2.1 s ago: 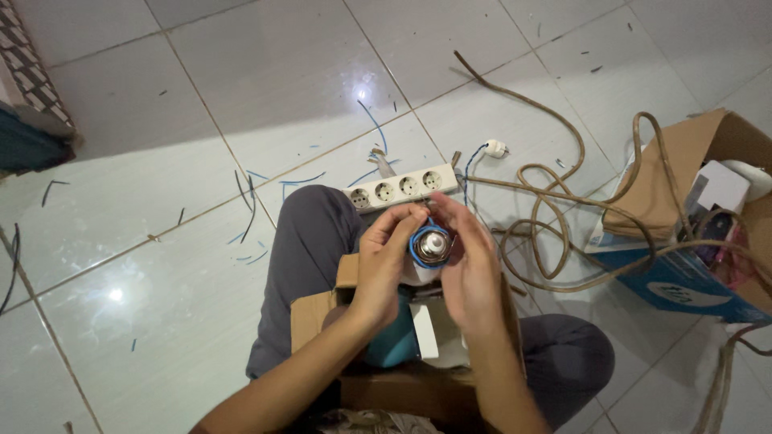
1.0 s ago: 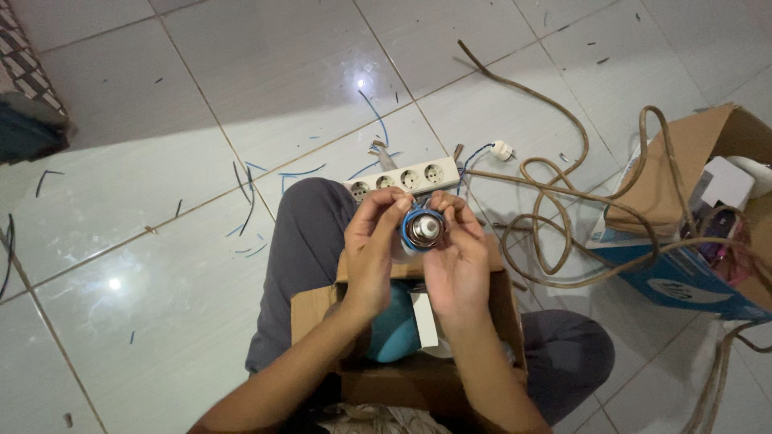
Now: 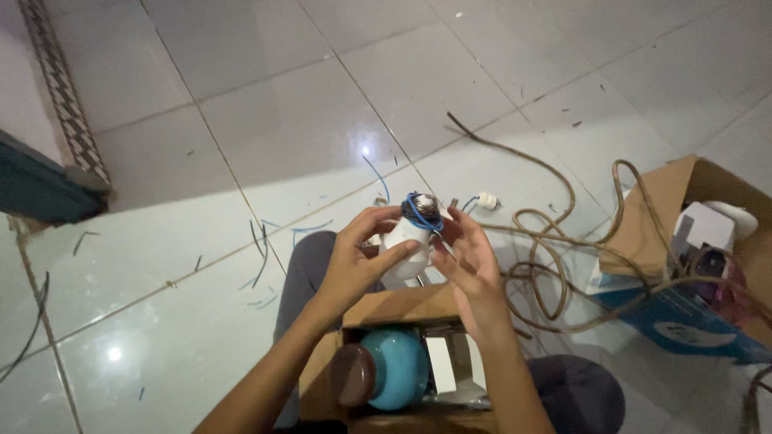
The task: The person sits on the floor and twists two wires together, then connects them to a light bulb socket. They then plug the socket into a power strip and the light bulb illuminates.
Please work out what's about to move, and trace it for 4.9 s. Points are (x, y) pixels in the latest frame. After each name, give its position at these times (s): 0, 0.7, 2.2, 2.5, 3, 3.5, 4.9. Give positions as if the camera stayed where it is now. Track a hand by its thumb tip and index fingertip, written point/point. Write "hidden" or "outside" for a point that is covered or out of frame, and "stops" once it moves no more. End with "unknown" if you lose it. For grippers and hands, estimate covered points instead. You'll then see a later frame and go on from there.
white light bulb: (410, 239) (365, 170) (328, 102) (328, 114) (334, 105) (312, 102) (285, 130)
twisted blue-black cord with white plug: (468, 206) (417, 200) (409, 144) (409, 148) (415, 140) (393, 127) (368, 94)
white four-socket power strip: (393, 229) (392, 232) (451, 163) stops
left hand: (413, 247)/(408, 212) (360, 162)/(368, 145) (347, 106)/(319, 97) (346, 118)/(321, 107) (350, 109)/(332, 101) (327, 101)/(304, 98) (309, 125)/(272, 130)
right hand: (436, 256)/(446, 207) (418, 247)/(414, 223) (488, 134)/(484, 115) (492, 145)/(491, 130) (522, 141)/(521, 139) (480, 147)/(497, 145) (423, 161)/(431, 158)

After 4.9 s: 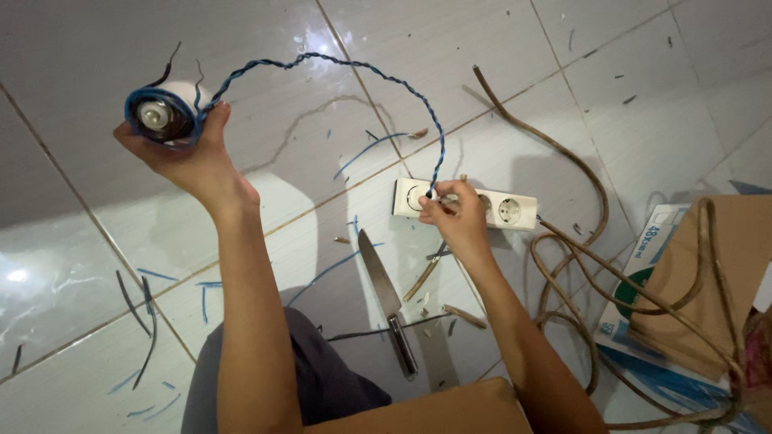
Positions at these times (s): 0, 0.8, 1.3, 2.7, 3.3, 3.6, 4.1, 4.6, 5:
white light bulb: (171, 113) (146, 126) outside (184, 96) (38, 79) (44, 81) (82, 74) hidden (127, 110)
twisted blue-black cord with white plug: (352, 64) (347, 75) (349, 27) outside outside outside outside outside outside
white four-socket power strip: (466, 205) (465, 198) (481, 179) (508, 155) stops
left hand: (226, 110)/(141, 109) (226, 118)/(148, 115) (233, 127)/(168, 70) (233, 90)/(260, 62) (203, 90)/(237, 63) (203, 90)/(238, 61) (207, 87)/(245, 62) (199, 88)/(240, 59) (181, 106)/(203, 80)
right hand: (423, 197)/(434, 190) (419, 197)/(433, 189) (442, 156)/(454, 151) (319, 176)/(329, 143) (362, 172)/(353, 165) (361, 174)/(348, 173) (348, 167)/(338, 125) (361, 180)/(376, 141) (355, 234)/(354, 194)

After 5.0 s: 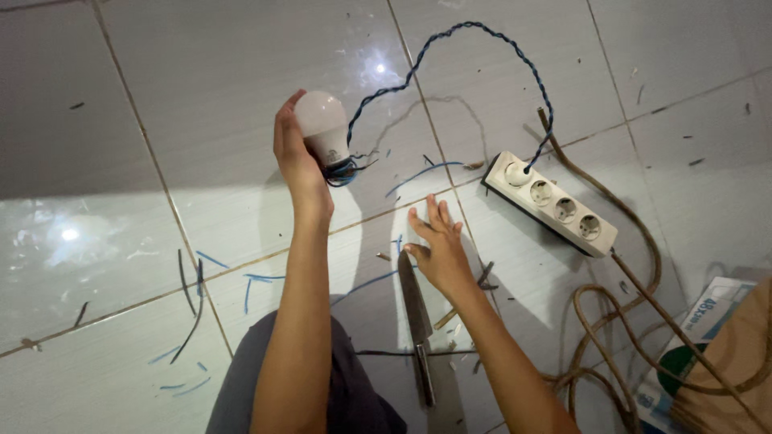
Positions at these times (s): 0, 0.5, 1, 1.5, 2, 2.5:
white light bulb: (326, 133) (330, 167) (356, 179) (356, 179) (356, 179) hidden
twisted blue-black cord with white plug: (470, 24) (464, 39) (645, 53) stops
left hand: (283, 113)/(302, 91) (300, 145)/(312, 127) (275, 165)/(281, 147) (324, 342)/(334, 315) unknown
right hand: (403, 249)/(408, 211) (405, 250)/(407, 212) (407, 251)/(407, 212) (587, 318)/(581, 320) unknown

